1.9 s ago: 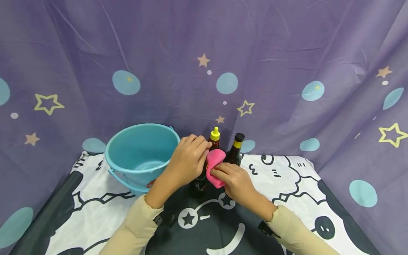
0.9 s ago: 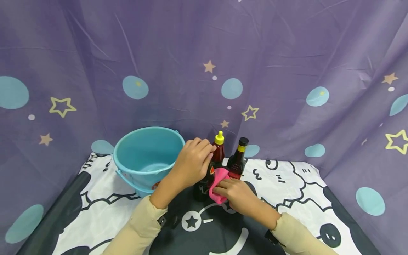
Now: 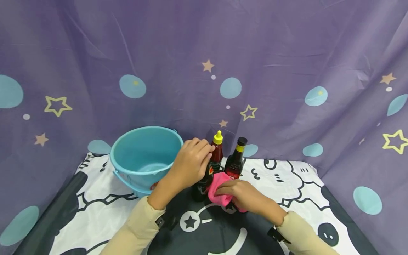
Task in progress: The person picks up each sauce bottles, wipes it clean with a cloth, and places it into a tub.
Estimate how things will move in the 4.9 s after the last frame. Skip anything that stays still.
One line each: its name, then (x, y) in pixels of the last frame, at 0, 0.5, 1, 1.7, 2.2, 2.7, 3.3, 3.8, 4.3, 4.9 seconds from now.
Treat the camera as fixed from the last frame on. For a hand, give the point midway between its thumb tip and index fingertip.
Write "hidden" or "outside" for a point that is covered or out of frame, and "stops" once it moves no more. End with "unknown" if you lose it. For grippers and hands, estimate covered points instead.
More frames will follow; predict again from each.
pink cloth: (220, 188) (242, 170) (243, 162) (236, 152) (221, 158) (218, 157) (217, 159) (217, 161) (216, 163) (217, 174)
right hand: (219, 194) (244, 159) (246, 149) (242, 139) (221, 150) (216, 156) (215, 160) (213, 162) (210, 169) (214, 176)

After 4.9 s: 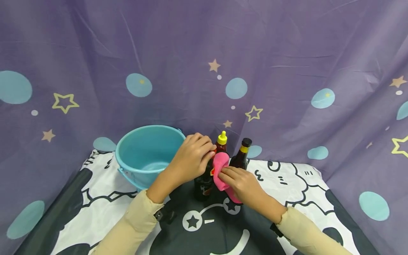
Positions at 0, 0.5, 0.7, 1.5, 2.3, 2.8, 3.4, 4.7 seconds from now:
pink cloth: (221, 174) (221, 175) (221, 176) (222, 183) (221, 188) (230, 186) (231, 154) (220, 166)
right hand: (218, 177) (217, 178) (217, 178) (216, 187) (214, 198) (225, 177) (233, 141) (214, 165)

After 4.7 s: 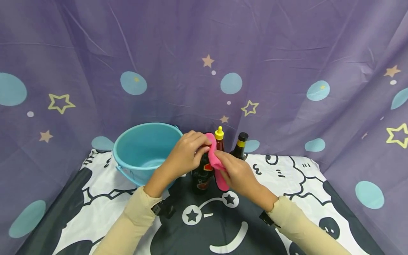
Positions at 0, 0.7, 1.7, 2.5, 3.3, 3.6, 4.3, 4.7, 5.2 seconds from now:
pink cloth: (216, 161) (217, 173) (218, 177) (217, 181) (217, 184) (216, 183) (232, 182) (232, 179) (232, 177)
dark sauce bottle with red cap: (203, 172) (203, 172) (202, 173) (202, 174) (203, 174) (203, 173) (203, 174) (201, 175) (201, 161)
left hand: (205, 148) (205, 147) (205, 148) (204, 149) (207, 149) (206, 151) (205, 152) (201, 153) (200, 134)
right hand: (210, 160) (213, 174) (212, 177) (211, 186) (211, 194) (210, 194) (228, 172) (230, 166) (230, 165)

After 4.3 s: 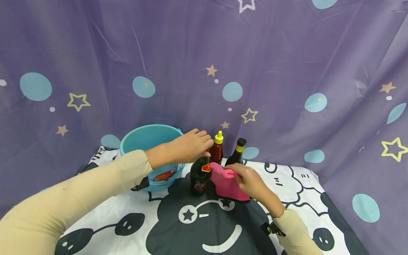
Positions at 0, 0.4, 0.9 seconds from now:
dark sauce bottle with red cap: (201, 173) (199, 174) (199, 158)
left hand: (204, 152) (200, 153) (200, 134)

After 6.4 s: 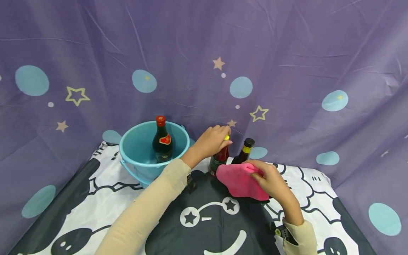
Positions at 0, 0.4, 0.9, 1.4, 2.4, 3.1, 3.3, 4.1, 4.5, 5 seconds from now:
pink cloth: (241, 181) (241, 181) (241, 182) (241, 183) (243, 182) (227, 166) (222, 166) (224, 162) stops
red sauce bottle with yellow nozzle cap: (221, 156) (220, 156) (218, 157) (214, 164) (212, 180) (210, 179) stops
left hand: (225, 139) (226, 140) (224, 139) (218, 145) (219, 161) (217, 155) stops
right hand: (242, 170) (241, 170) (242, 170) (242, 170) (242, 171) (223, 159) (217, 166) (219, 169) stops

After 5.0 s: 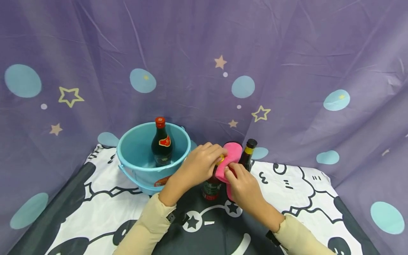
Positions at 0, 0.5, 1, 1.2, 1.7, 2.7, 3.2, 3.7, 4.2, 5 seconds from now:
pink cloth: (228, 165) (227, 172) (226, 178) (226, 182) (227, 191) (247, 170) (239, 160) (229, 167) (223, 160) (225, 164)
right hand: (222, 174) (222, 181) (222, 187) (221, 193) (217, 204) (253, 157) (245, 151) (227, 161) (221, 169) (220, 175)

